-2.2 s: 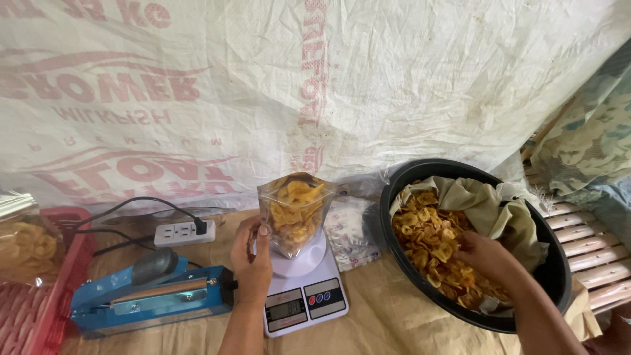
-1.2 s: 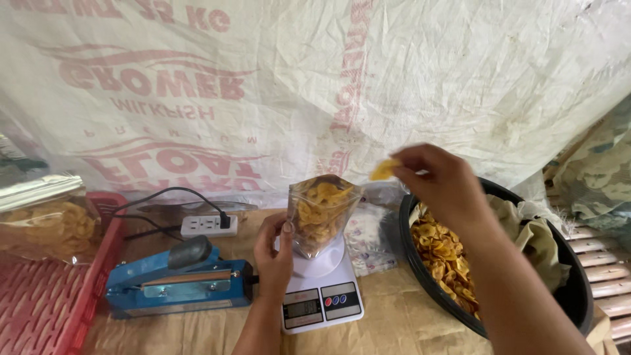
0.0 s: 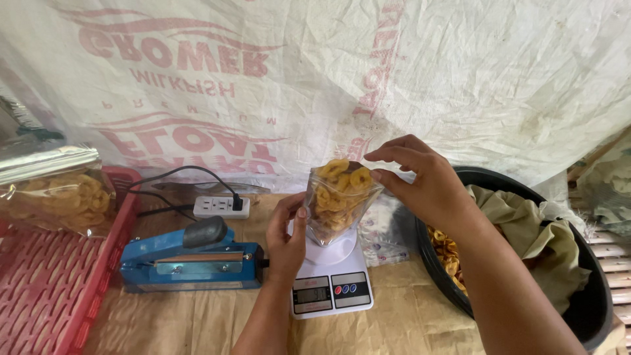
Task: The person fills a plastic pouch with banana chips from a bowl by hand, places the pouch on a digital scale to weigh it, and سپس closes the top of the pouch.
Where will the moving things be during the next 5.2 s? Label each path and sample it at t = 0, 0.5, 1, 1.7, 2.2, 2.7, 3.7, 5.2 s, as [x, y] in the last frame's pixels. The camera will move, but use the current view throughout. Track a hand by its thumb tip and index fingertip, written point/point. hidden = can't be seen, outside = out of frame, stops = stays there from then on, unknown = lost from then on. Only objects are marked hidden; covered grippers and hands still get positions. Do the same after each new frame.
clear plastic pouch of banana chips: [339, 200] [339, 200] [339, 200] [339, 200] [342, 198] [339, 206] [336, 219] [341, 221]
left hand: [304, 209]/[303, 197] [305, 209]/[304, 193] [303, 208]/[302, 194] [303, 210]/[303, 195] [311, 212]/[311, 197] [307, 214]/[308, 201] [339, 234]/[326, 194] [341, 248]/[334, 210]
right hand: [374, 176]/[366, 157] [454, 186]/[448, 179] [491, 251]/[492, 238] [364, 159]/[350, 148] [370, 214]/[377, 192] [382, 200]/[375, 196] [364, 196]/[359, 188] [476, 233]/[476, 223]

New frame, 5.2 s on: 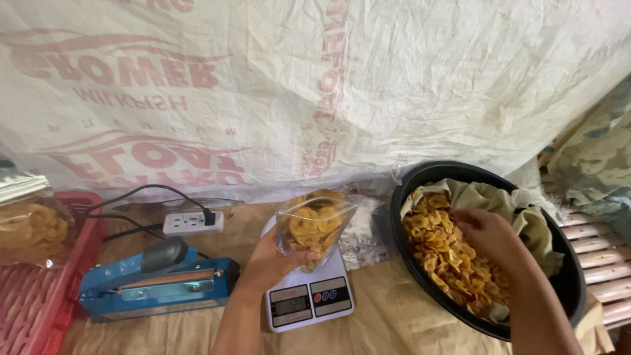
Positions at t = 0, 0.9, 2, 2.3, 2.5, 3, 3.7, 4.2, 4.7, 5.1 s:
yellow banana chip: hidden [372, 181] [327, 201] [327, 201] [327, 201] [327, 201] [327, 201] hidden hidden hidden
yellow banana chip: hidden hidden hidden hidden [447, 243] [412, 205] [330, 185] hidden hidden hidden
left hand: [315, 256]/[307, 217] [309, 252]/[299, 214] [302, 247]/[293, 209] stops
right hand: [452, 224]/[452, 214] [377, 186]/[368, 173] [436, 254]/[432, 232] [443, 254]/[447, 237] [452, 241]/[448, 234] [425, 206]/[415, 194] [329, 172]/[313, 156] [381, 175]/[367, 156] [462, 267]/[462, 249] [479, 251]/[477, 245]

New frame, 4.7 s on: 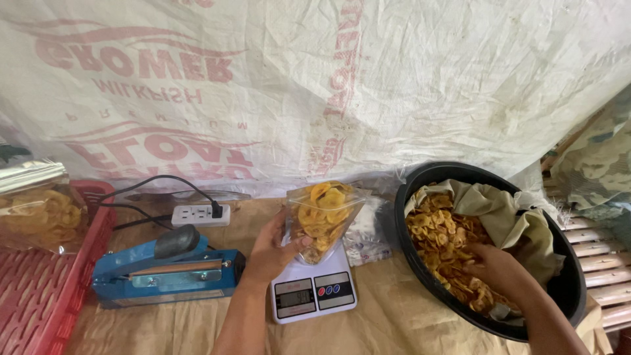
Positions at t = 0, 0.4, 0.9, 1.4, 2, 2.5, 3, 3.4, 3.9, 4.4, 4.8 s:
right hand: [464, 268]/[465, 250] [481, 253]/[479, 247] [492, 261]/[484, 254] [480, 247]/[478, 240] [463, 247]/[469, 238] [447, 203]/[444, 196] [366, 174]/[351, 162] [441, 272]/[427, 253] [483, 245]/[477, 236] [474, 271]/[475, 263] [479, 242]/[478, 239]

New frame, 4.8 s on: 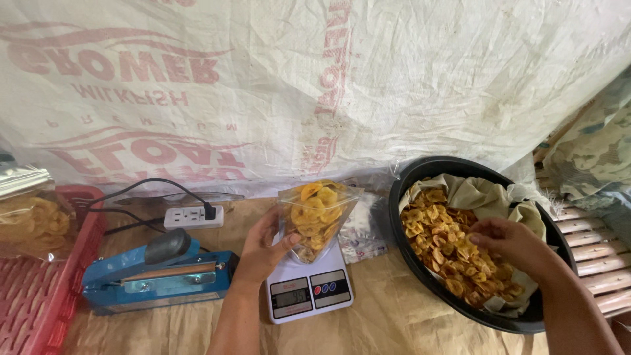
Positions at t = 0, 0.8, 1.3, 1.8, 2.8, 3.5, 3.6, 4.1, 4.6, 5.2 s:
left hand: [297, 238]/[287, 207] [296, 237]/[284, 207] [294, 240]/[283, 207] [294, 236]/[281, 208] [289, 234]/[279, 207] [281, 234]/[283, 207] stops
right hand: [473, 238]/[472, 236] [465, 236]/[476, 229] [448, 268]/[459, 235] [474, 236]/[471, 232] [416, 186]/[418, 176] [445, 264]/[454, 238] [450, 250]/[456, 234] [474, 233]/[469, 224] [467, 263]/[472, 254] [363, 181]/[351, 168]

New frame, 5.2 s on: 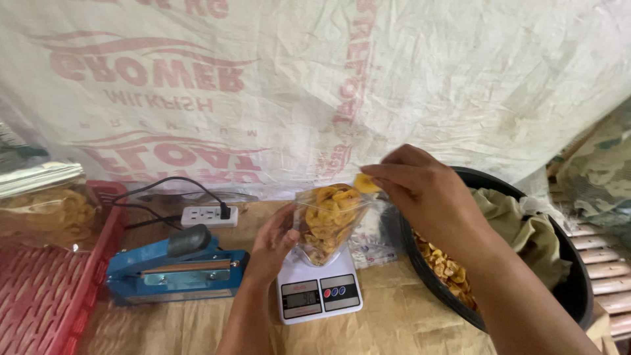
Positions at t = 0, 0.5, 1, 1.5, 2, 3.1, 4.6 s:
left hand: [297, 233]/[295, 207] [302, 232]/[298, 205] [305, 225]/[309, 212] [300, 225]/[304, 210] [319, 249]/[302, 208] [296, 231]/[294, 195] [299, 232]/[293, 196]
right hand: [380, 184]/[369, 171] [355, 182]/[342, 167] [361, 225]/[354, 217] [359, 217]/[354, 211] [392, 233]/[388, 213] [486, 239]/[484, 227] [434, 189]/[435, 180]

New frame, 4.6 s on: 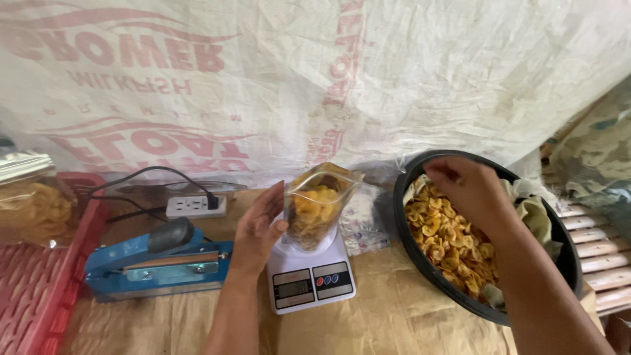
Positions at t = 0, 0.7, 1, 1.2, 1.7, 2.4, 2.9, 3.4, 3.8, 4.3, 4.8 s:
yellow banana chip: hidden [430, 195] [355, 159] hidden hidden hidden hidden hidden hidden hidden hidden
left hand: [288, 224]/[280, 185] [289, 224]/[283, 187] [293, 224]/[282, 187] [289, 225]/[280, 186] [289, 226]/[282, 185] [287, 224]/[282, 184] [289, 224]/[281, 188] [289, 226]/[280, 188] [278, 223]/[282, 187] [313, 217]/[299, 179] [322, 179]/[314, 164]
right hand: [430, 174]/[431, 165] [439, 195]/[440, 192] [367, 158]/[366, 148] [381, 163]/[381, 153] [452, 241]/[459, 235] [453, 236]/[462, 231] [451, 201]/[443, 192] [369, 170]/[360, 157] [428, 253]/[433, 225] [363, 203]/[359, 183] [346, 168]/[340, 165]

